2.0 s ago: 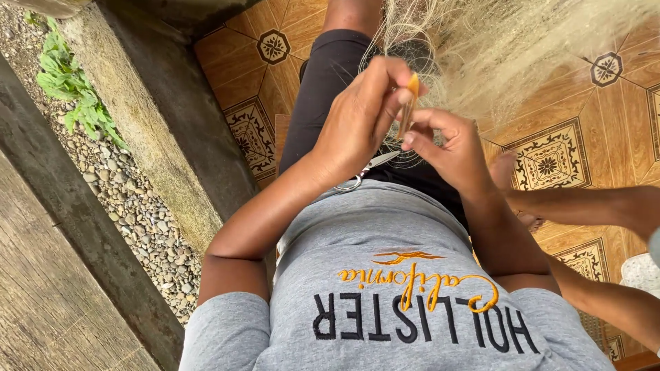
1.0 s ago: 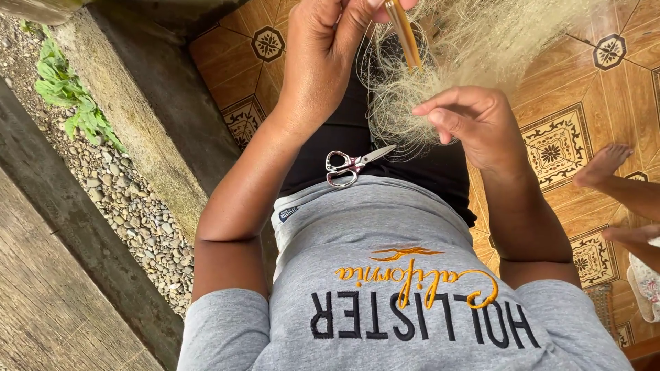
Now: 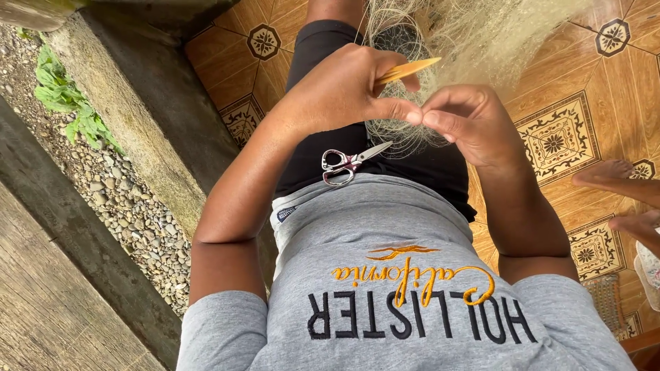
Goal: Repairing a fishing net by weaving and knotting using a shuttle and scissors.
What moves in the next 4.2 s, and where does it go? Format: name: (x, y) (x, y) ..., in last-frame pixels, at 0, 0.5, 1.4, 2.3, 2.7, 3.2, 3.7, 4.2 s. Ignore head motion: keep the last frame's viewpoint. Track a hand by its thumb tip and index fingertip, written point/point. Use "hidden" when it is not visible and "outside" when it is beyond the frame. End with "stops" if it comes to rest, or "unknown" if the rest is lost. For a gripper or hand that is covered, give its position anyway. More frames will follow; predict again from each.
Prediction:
orange netting shuttle: (390, 75) (386, 62) (345, 9) (243, 47) (342, 97) (387, 158) (392, 162) (397, 166)
pale nylon fishing net: (474, 46) (468, 48) (462, 48) (462, 48) (471, 50) (468, 56) stops
left hand: (421, 124)/(409, 90) (416, 81)/(402, 79) (353, 7)/(335, 21) (325, 1)/(317, 9) (351, 83)/(358, 80) (395, 163)/(391, 155) (395, 166)/(392, 162) (403, 171)/(398, 165)
right hand: (430, 121)/(425, 117) (431, 115)/(423, 114) (430, 113)/(424, 109) (441, 116)/(434, 112) (436, 137)/(434, 137) (442, 147)/(437, 148) (437, 157)/(435, 157) (440, 165)/(440, 163)

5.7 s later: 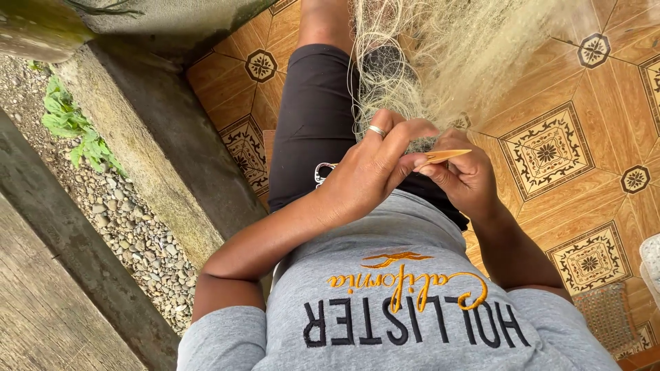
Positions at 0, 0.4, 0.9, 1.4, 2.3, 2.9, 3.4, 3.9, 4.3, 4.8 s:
orange netting shuttle: (428, 158) (419, 150) (448, 146) (480, 121) (414, 160) (358, 134) (352, 143) (350, 148) (378, 169) (431, 205)
pale nylon fishing net: (454, 57) (446, 59) (440, 30) (441, 35) (457, 53) (456, 71) (452, 68) (453, 68) (447, 70) (449, 64)
left hand: (421, 155)/(430, 123) (412, 159)/(411, 143) (454, 143)/(448, 141) (475, 133)/(483, 112) (414, 141)/(442, 132) (364, 139)/(375, 128) (377, 147)/(384, 119) (370, 152)/(383, 141) (393, 173)/(410, 164) (434, 252)/(445, 253)
right hand: (420, 169)/(421, 167) (408, 168)/(412, 167) (423, 156)/(417, 148) (429, 153)/(445, 154) (427, 141)/(421, 132) (421, 145)/(419, 149) (434, 139)/(433, 146) (425, 141)/(423, 148) (416, 137)/(414, 143) (408, 129)/(406, 132)

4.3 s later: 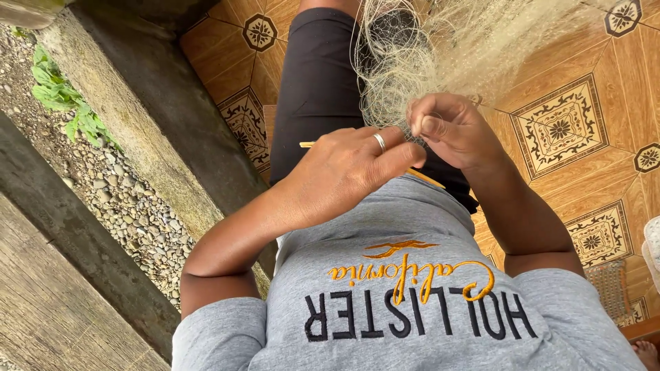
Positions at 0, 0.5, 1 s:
orange netting shuttle: (382, 161) (438, 199) (353, 173)
left hand: (398, 164)/(416, 156) (439, 248)/(451, 250) (392, 176)/(379, 164)
right hand: (423, 125)/(420, 131) (414, 116)/(411, 119) (415, 108)/(407, 113)

